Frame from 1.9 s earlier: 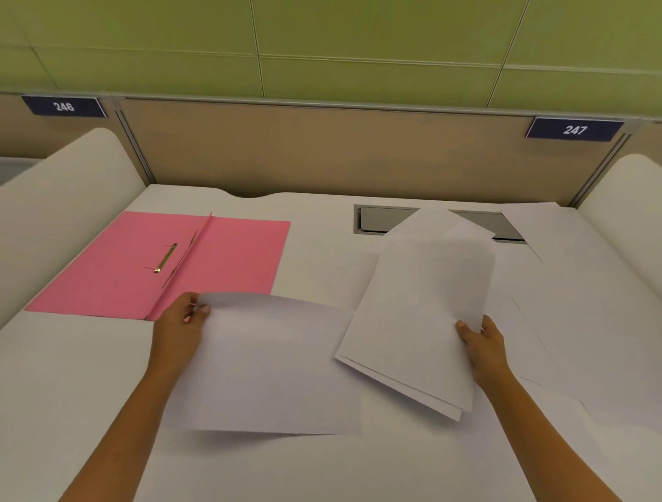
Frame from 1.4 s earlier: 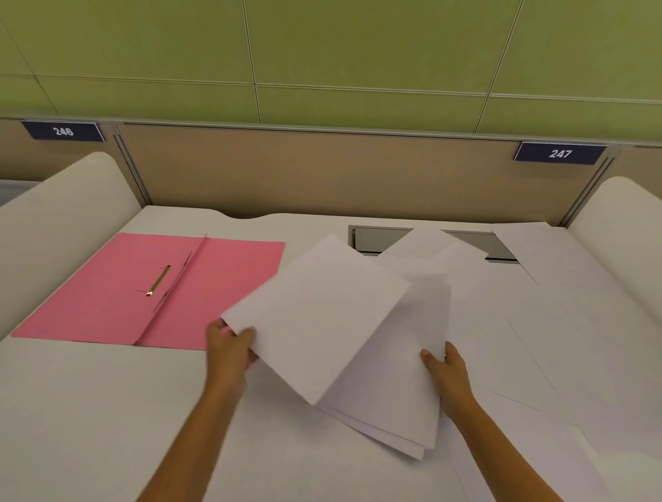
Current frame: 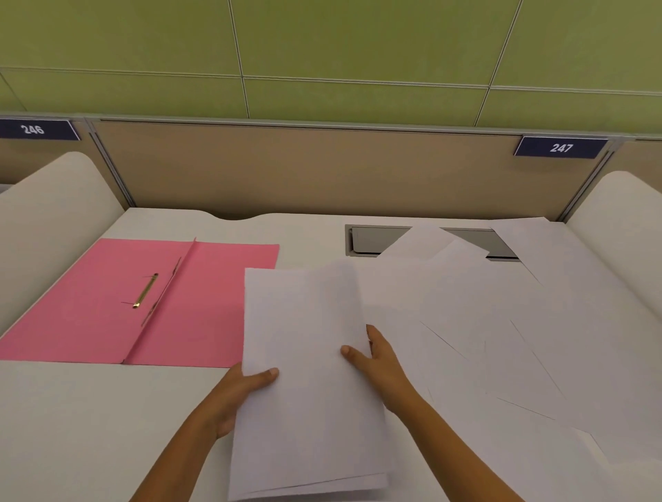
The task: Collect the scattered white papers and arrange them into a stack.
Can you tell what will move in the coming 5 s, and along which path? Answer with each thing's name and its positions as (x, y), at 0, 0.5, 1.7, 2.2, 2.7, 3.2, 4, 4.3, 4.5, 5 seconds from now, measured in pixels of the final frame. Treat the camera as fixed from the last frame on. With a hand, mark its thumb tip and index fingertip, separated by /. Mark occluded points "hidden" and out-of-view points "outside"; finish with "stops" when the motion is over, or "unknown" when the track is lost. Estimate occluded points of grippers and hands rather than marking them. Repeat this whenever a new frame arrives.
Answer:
stack of white papers: (307, 373) (246, 348) (246, 361) (255, 351) (336, 330) (337, 338) (334, 339) (335, 335) stops
white paper sheet: (398, 316) (398, 316) (227, 349) hidden hidden hidden hidden hidden hidden hidden
white paper sheet: (465, 290) (465, 290) (465, 290) (465, 290) (465, 290) (458, 294) (338, 332) hidden hidden hidden
left hand: (282, 374)/(278, 362) (219, 344)/(217, 336) (204, 324)/(213, 328) (219, 342)/(219, 330) (306, 321)/(304, 313) (307, 323)/(303, 317) (300, 310)/(306, 318) (302, 320)/(303, 318) stops
right hand: (342, 345)/(348, 328) (358, 385)/(371, 345) (180, 399)/(210, 361) (298, 337)/(309, 327) (433, 329)/(455, 310) (447, 325)/(446, 315) (353, 407)/(342, 384) (370, 321)/(372, 305) (404, 300)/(411, 279) (413, 294)/(420, 280)

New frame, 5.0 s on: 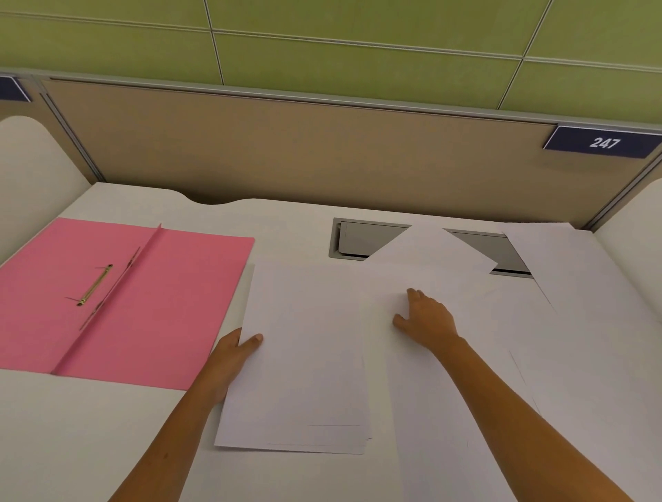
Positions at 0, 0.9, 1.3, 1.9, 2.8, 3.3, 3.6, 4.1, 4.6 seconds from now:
stack of white papers: (300, 352) (297, 346) (293, 381) (296, 364) (256, 401) (227, 397) (230, 397) stops
white paper sheet: (426, 269) (428, 265) (317, 300) (307, 349) hidden hidden hidden hidden hidden
white paper sheet: (450, 424) (450, 424) (450, 424) (450, 424) (410, 431) (384, 403) (385, 399) (393, 402) (435, 328)
left hand: (261, 333)/(264, 330) (253, 333)/(258, 329) (238, 316)/(257, 327) (254, 350)/(258, 345) (201, 411)/(200, 389) (184, 406)/(168, 372) (191, 409)/(169, 356) (189, 408)/(167, 358) (184, 407)/(168, 359)
right hand: (399, 312)/(410, 294) (415, 301)/(415, 289) (342, 372)/(317, 350) (301, 440)/(296, 399) (369, 461)/(373, 437) (384, 422)/(411, 402) (383, 422)/(429, 414) (382, 419)/(412, 416) (427, 320)/(436, 324)

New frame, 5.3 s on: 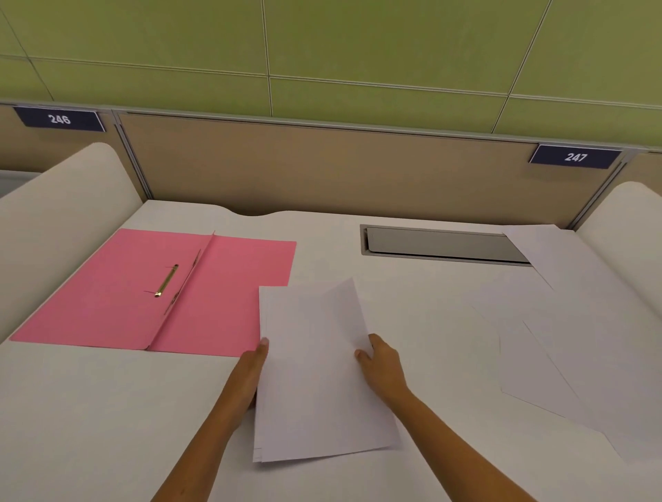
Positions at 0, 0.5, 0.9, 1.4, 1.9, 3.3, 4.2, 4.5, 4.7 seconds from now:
stack of white papers: (319, 371) (357, 346) (380, 349) (377, 351) (375, 351) (379, 352) (380, 352) (382, 351) (379, 356)
white paper sheet: (605, 383) (605, 383) (612, 381) (549, 391) (535, 390) hidden hidden hidden hidden
white paper sheet: (538, 373) (538, 373) (538, 373) (526, 364) (655, 360) (655, 360) outside outside (635, 279)
white paper sheet: (517, 300) (517, 300) (517, 300) (483, 304) (497, 307) stops
left hand: (274, 345)/(279, 354) (319, 352)/(305, 332) (347, 352)/(336, 335) (345, 350)/(334, 336) (344, 348)/(329, 336) (343, 351)/(336, 341) (345, 350)/(340, 342) (347, 346)/(344, 342) (342, 341)/(345, 341)
right hand: (360, 348)/(364, 348) (466, 354)/(481, 336) (548, 378)/(567, 365) (540, 370)/(539, 353) (557, 378)/(604, 384) (497, 346)/(501, 328) (553, 336)/(558, 335) (575, 255)/(571, 255) (512, 275)/(507, 275)

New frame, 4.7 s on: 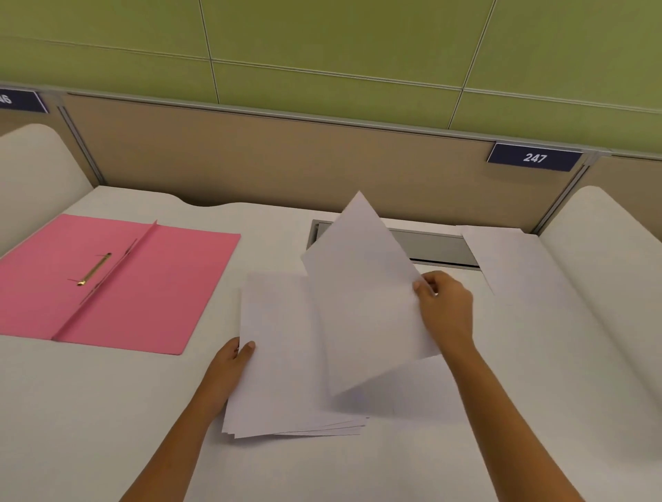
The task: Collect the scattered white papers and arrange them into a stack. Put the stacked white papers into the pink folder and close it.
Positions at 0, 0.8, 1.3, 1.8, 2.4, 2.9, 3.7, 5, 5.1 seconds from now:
stack of white papers: (292, 357) (299, 351) (299, 351) (309, 359) (345, 319) (347, 327) (337, 338) (378, 257) (376, 260)
white paper sheet: (419, 383) (419, 383) (442, 350) (339, 320) hidden hidden hidden hidden hidden
white paper sheet: (514, 264) (514, 264) (514, 264) (514, 264) (514, 264) (515, 257) (405, 280) hidden hidden
left hand: (251, 340)/(259, 340) (258, 351)/(257, 338) (257, 351)/(258, 341) (256, 333)/(264, 336) (308, 309)/(304, 302) (310, 312)/(309, 303) (310, 322)/(311, 317) (344, 266)/(340, 259) (343, 273)/(339, 261)
right hand: (424, 279)/(422, 278) (449, 364)/(487, 357) (486, 343)/(492, 343) (384, 333)/(385, 323) (457, 321)/(468, 308) (502, 300)/(508, 305) (371, 325)/(362, 325) (403, 295)/(404, 278) (397, 297)/(402, 282)

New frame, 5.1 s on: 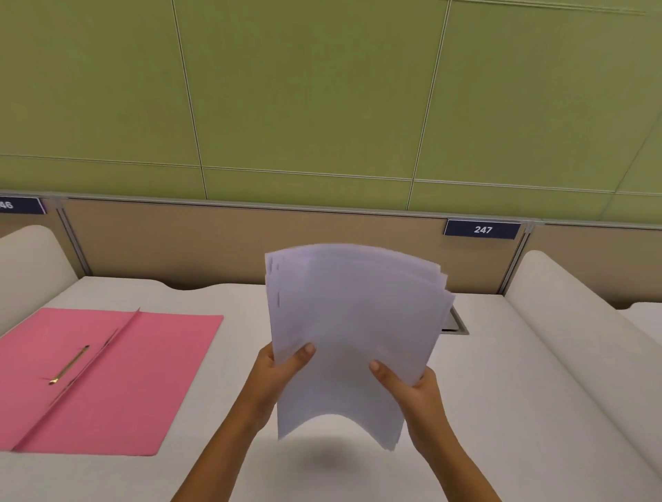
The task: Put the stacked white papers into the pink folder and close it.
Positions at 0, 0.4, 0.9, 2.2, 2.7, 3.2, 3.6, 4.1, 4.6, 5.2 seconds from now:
stack of white papers: (348, 336) (340, 372) (344, 366) (342, 413) (351, 427) (344, 494) (353, 425) (348, 392) (348, 392) (356, 402)
left hand: (317, 353)/(315, 339) (320, 364)/(319, 342) (319, 322)/(320, 312) (319, 374)/(320, 359) (280, 413)/(293, 395) (288, 472)/(296, 474) (299, 404)/(296, 391) (306, 388)/(295, 368) (308, 395)/(296, 372) (301, 379)/(300, 379)
right hand: (370, 370)/(374, 354) (363, 377)/(369, 367) (377, 351)/(380, 342) (371, 385)/(384, 386) (437, 449)/(412, 429) (401, 497)/(396, 487) (405, 416)/(405, 405) (391, 404)/(403, 392) (394, 410)/(401, 396) (417, 376)/(435, 357)

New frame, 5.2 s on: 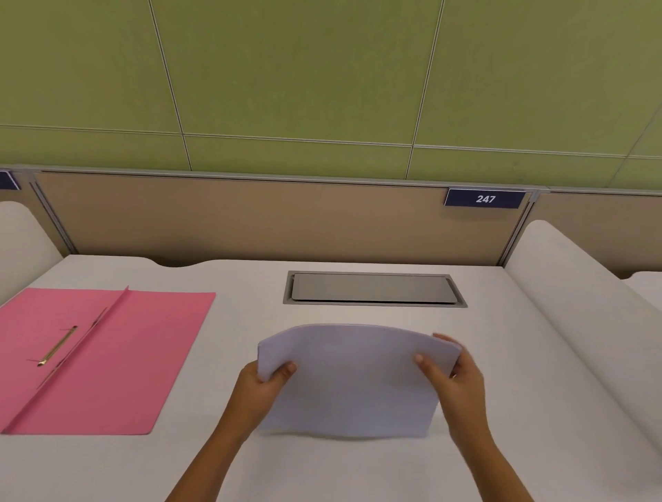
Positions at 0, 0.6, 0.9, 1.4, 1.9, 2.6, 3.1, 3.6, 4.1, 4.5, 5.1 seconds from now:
stack of white papers: (352, 381) (351, 387) (349, 396) (348, 351) (339, 371) (332, 371) (289, 404) (154, 401) (113, 350) (121, 353) (119, 354)
left hand: (294, 359)/(293, 359) (291, 299)/(265, 272) (314, 370)/(323, 369) (326, 365)/(321, 345) (313, 376)/(306, 365) (312, 415)/(302, 402) (265, 470)/(260, 458) (96, 450)/(103, 439) outside outside outside
right hand: (415, 354)/(434, 333) (373, 374)/(367, 369) (377, 387)/(371, 378) (367, 370)/(373, 353) (358, 390)/(360, 387) (355, 429)/(359, 427) (320, 453)/(325, 437) (185, 447)/(184, 446) (135, 402)/(136, 397) (143, 399)/(145, 395) (140, 396)/(160, 389)

